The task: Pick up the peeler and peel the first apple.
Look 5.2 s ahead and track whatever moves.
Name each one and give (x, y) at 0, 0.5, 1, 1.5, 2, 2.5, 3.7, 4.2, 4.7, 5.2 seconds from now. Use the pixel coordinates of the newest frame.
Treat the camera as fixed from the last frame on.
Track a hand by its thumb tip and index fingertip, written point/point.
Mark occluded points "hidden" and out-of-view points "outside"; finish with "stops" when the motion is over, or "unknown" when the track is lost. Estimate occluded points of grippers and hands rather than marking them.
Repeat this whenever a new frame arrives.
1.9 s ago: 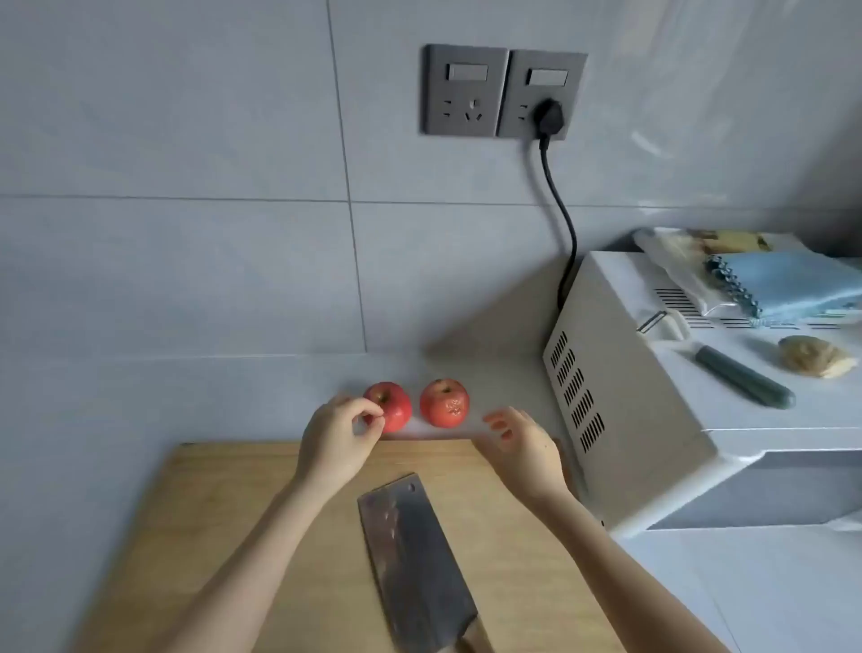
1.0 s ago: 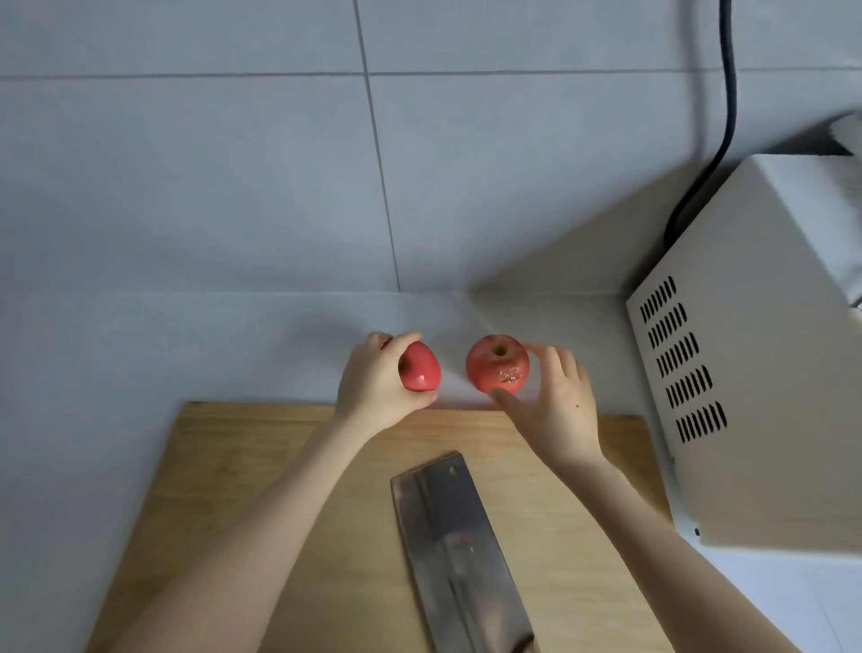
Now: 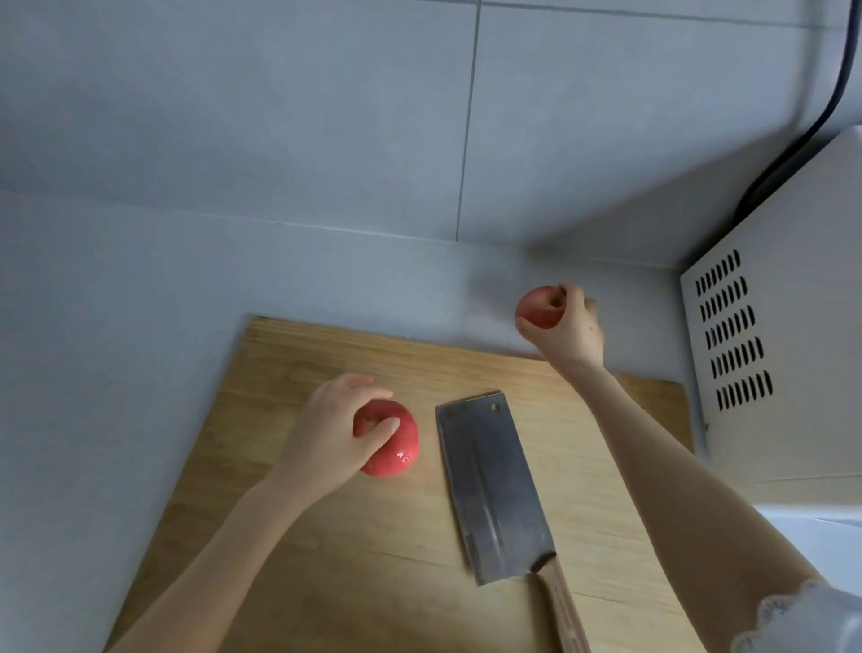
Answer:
red apple: (385, 439) (392, 468) (392, 468) (392, 468) (392, 468) (408, 471) outside outside outside outside
red apple with pale blemish: (544, 311) (566, 441) (572, 445) stops
white Y-peeler with teal handle: outside outside outside outside (527, 379) (481, 436) (248, 578) (254, 637) outside outside
left hand: (396, 419)/(394, 390) (448, 401)/(452, 384) (528, 387)/(535, 377) (524, 372)/(534, 367) (430, 397)/(437, 365) (439, 467)/(412, 419) outside outside outside outside
right hand: (517, 319)/(558, 284) (535, 456)/(574, 400) (778, 384)/(786, 359) outside (556, 404)/(529, 377) (477, 409)/(452, 458) outside outside outside outside

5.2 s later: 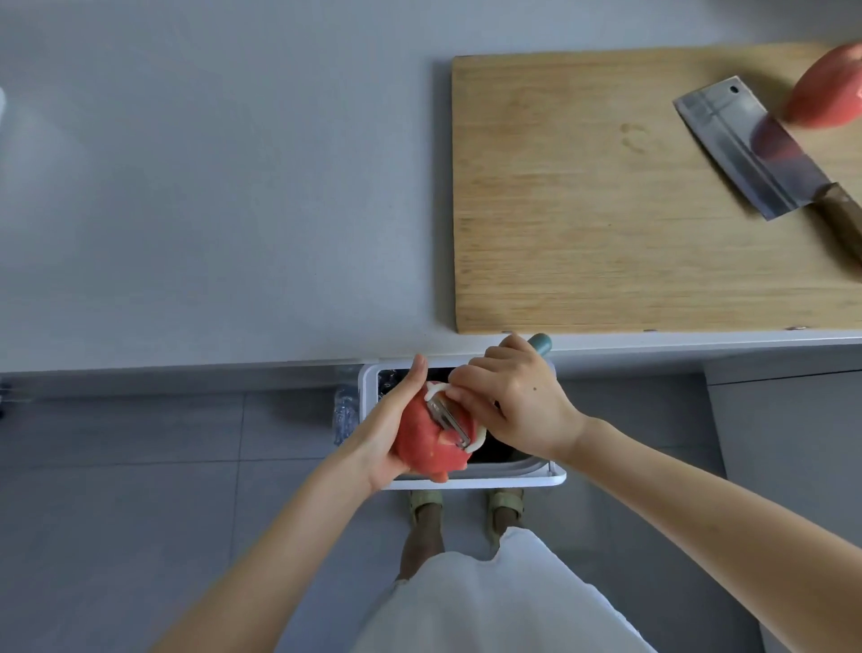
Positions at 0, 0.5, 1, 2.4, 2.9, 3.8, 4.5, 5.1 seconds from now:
red apple: (432, 431) (407, 419) (403, 405) (412, 418) (398, 413) (392, 404) (410, 374) (411, 384)
white Y-peeler with teal handle: (481, 397) (497, 375) (509, 406) (464, 363) (493, 391) (497, 385) (482, 391) (475, 376)
left hand: (426, 355)/(473, 406) (418, 343)/(459, 422) (414, 372)/(425, 391) (426, 361)/(442, 405) (401, 360)/(422, 399) (402, 358)/(419, 381) (425, 365)/(428, 363) (426, 363)/(438, 364)
right hand: (450, 374)/(460, 387) (476, 363)/(478, 377) (478, 371)/(509, 404) (426, 331)/(436, 343) (459, 365)/(470, 390) (467, 399)/(461, 385) (425, 386)/(438, 350) (443, 340)/(436, 331)

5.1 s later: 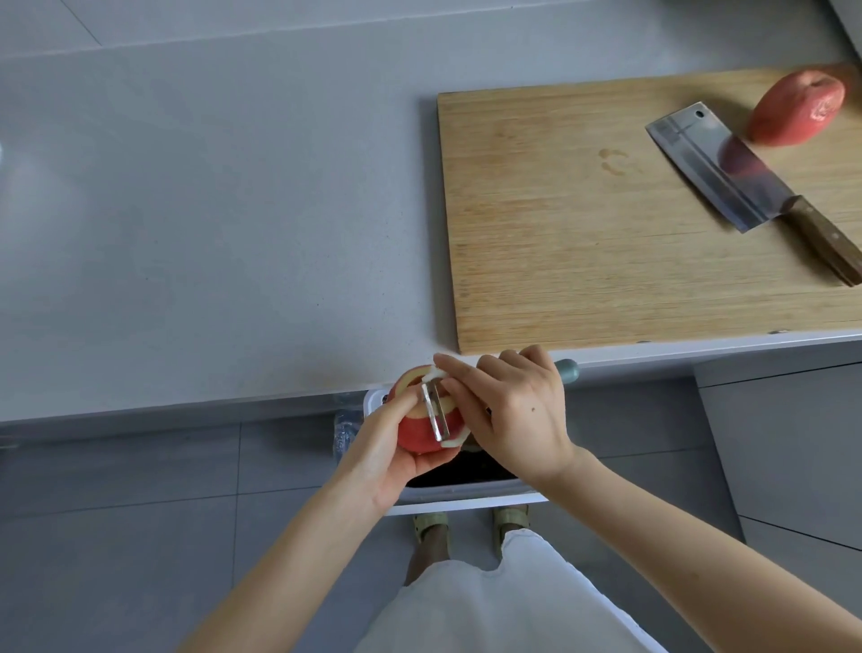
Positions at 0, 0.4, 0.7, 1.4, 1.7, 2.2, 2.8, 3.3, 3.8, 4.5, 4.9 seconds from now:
red apple: (426, 409) (419, 421) (403, 411) (400, 410) (409, 418) (411, 437) (399, 419) (399, 417) (414, 416) (394, 432) (405, 412)
white Y-peeler with teal handle: (485, 397) (480, 400) (501, 404) (483, 406) (466, 396) (468, 417) (500, 428) (498, 403) (473, 406) (496, 404) (476, 405)
left hand: (435, 387)/(446, 387) (423, 397)/(440, 401) (412, 403)/(431, 398) (404, 394)/(416, 391) (413, 396)/(425, 392) (417, 415)/(431, 419) (412, 416)/(426, 400) (407, 403)/(416, 400) (418, 386)/(431, 395) (398, 429)/(430, 414) (416, 403)/(423, 381)
right hand: (452, 364)/(443, 355) (453, 369)/(436, 362) (475, 373)/(474, 393) (448, 366)/(454, 387) (429, 375)/(435, 377) (438, 386)/(432, 391) (460, 399)/(480, 429) (452, 413)/(455, 411) (436, 384)/(431, 366) (457, 382)/(440, 379) (428, 397)/(432, 393)

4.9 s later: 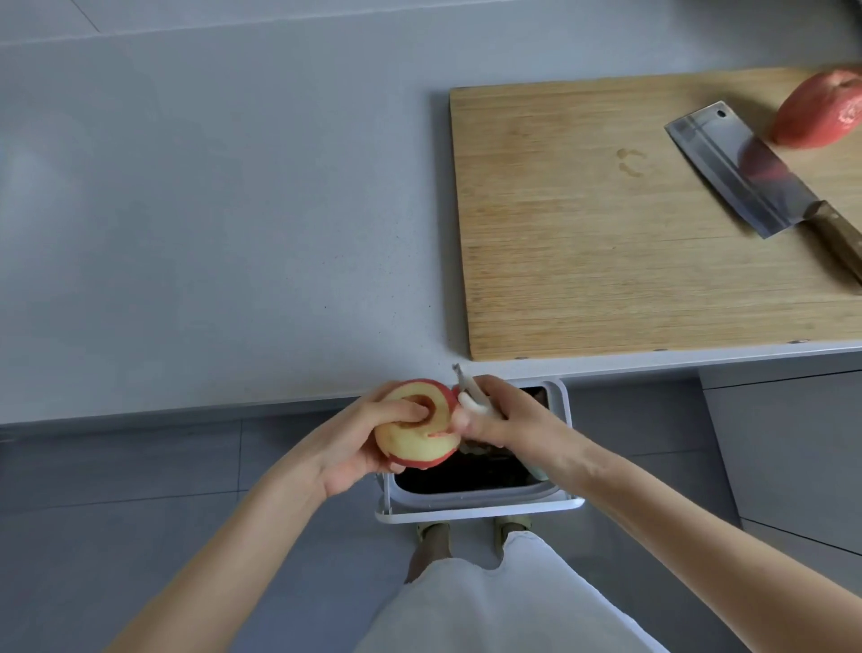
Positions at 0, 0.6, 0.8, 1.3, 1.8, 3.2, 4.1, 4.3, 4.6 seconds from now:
red apple: (418, 423) (402, 409) (414, 412) (417, 428) (411, 422) (408, 421) (416, 421) (407, 417) (402, 414)
white Y-peeler with teal handle: (492, 417) (516, 413) (499, 408) (505, 392) (510, 409) (491, 397) (487, 416) (512, 407) (519, 422)
left hand: (430, 416)/(435, 390) (413, 402)/(419, 393) (422, 404)/(433, 396) (423, 412)/(436, 405) (422, 420)/(439, 405) (419, 402)/(437, 395) (426, 412)/(446, 405) (421, 407)/(428, 398) (418, 401)/(421, 393)
right hand: (444, 410)/(445, 402) (461, 438)/(464, 376) (448, 381)/(444, 377) (465, 370)/(449, 369) (483, 363)/(465, 379) (450, 378)/(435, 369) (428, 428)/(435, 388) (455, 413)/(462, 407) (446, 442)/(470, 376)

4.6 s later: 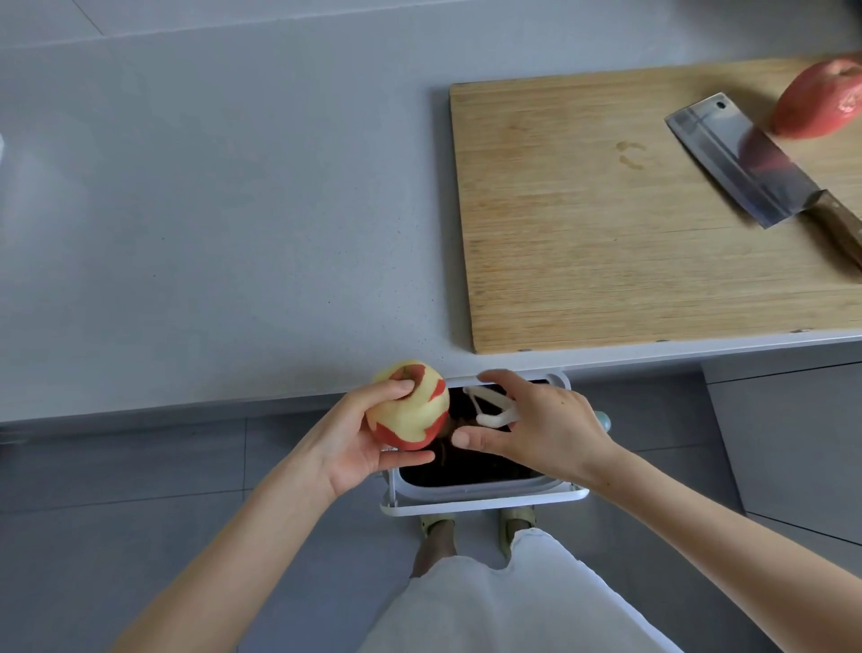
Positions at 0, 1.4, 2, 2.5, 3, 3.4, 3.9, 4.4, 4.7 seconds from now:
red apple: (407, 405) (415, 417) (406, 407) (428, 410) (428, 405) (418, 400) (415, 400) (411, 403) (409, 407)
white Y-peeler with teal handle: (523, 412) (514, 405) (516, 412) (497, 397) (506, 395) (511, 394) (505, 391) (539, 395) (539, 398)
left hand: (422, 392)/(425, 385) (426, 410)/(456, 400) (415, 397)/(424, 394) (414, 393)/(438, 388) (435, 397)/(447, 367) (404, 374)/(429, 364) (398, 368)/(434, 379) (394, 370)/(423, 385) (398, 376)/(417, 384)
right hand: (451, 431)/(473, 368) (486, 357)/(463, 378) (452, 436)/(467, 379) (464, 372)/(449, 369) (472, 368)/(454, 360) (478, 366)/(458, 360) (470, 369)/(450, 358) (466, 392)/(495, 384) (475, 401)/(502, 380)

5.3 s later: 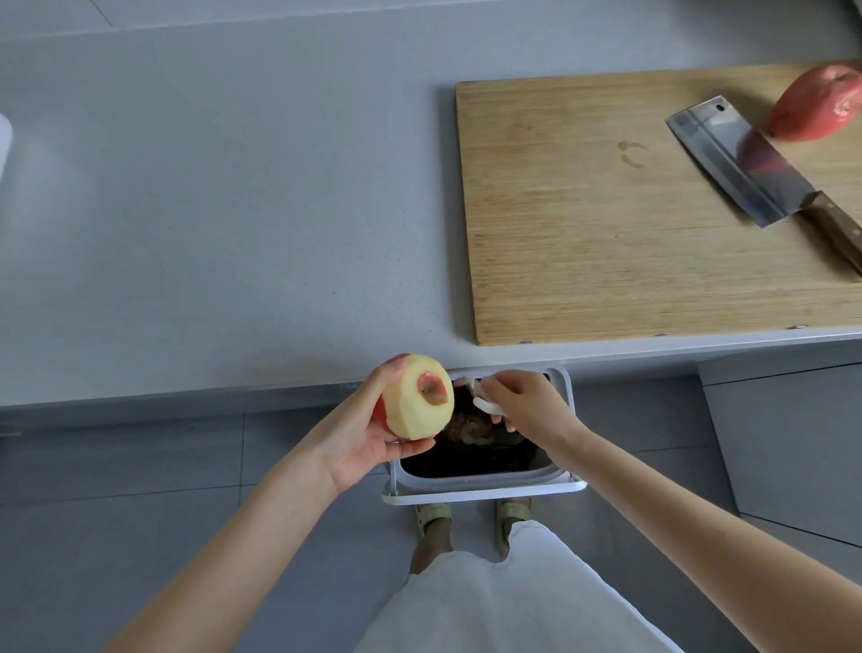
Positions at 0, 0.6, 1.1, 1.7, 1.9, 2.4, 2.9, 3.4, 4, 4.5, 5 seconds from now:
red apple: (414, 397) (427, 409) (420, 411) (443, 460) (438, 466) (447, 463) (437, 462) (463, 395) (459, 391) (447, 387) (437, 419)
white Y-peeler with teal handle: (500, 405) (494, 389) (520, 388) (525, 390) (518, 391) (539, 404) (549, 408) (517, 422) (550, 379) (529, 366) (502, 396)
left hand: (409, 367)/(423, 365) (419, 372)/(445, 383) (417, 371)/(440, 383) (475, 463)/(476, 374) (469, 466)/(471, 378) (475, 480)/(492, 381) (468, 472)/(457, 419) (476, 380)/(476, 370) (468, 392)/(475, 380) (452, 367)/(467, 372) (433, 398)/(459, 424)
right hand: (482, 379)/(482, 408) (460, 358)/(468, 376) (486, 363)/(498, 390) (500, 364)/(505, 391) (505, 361)/(520, 396) (513, 376)/(525, 402) (527, 386)/(541, 409) (508, 381)/(486, 398) (528, 347)/(513, 346) (495, 340)/(492, 339) (478, 373)/(464, 370)

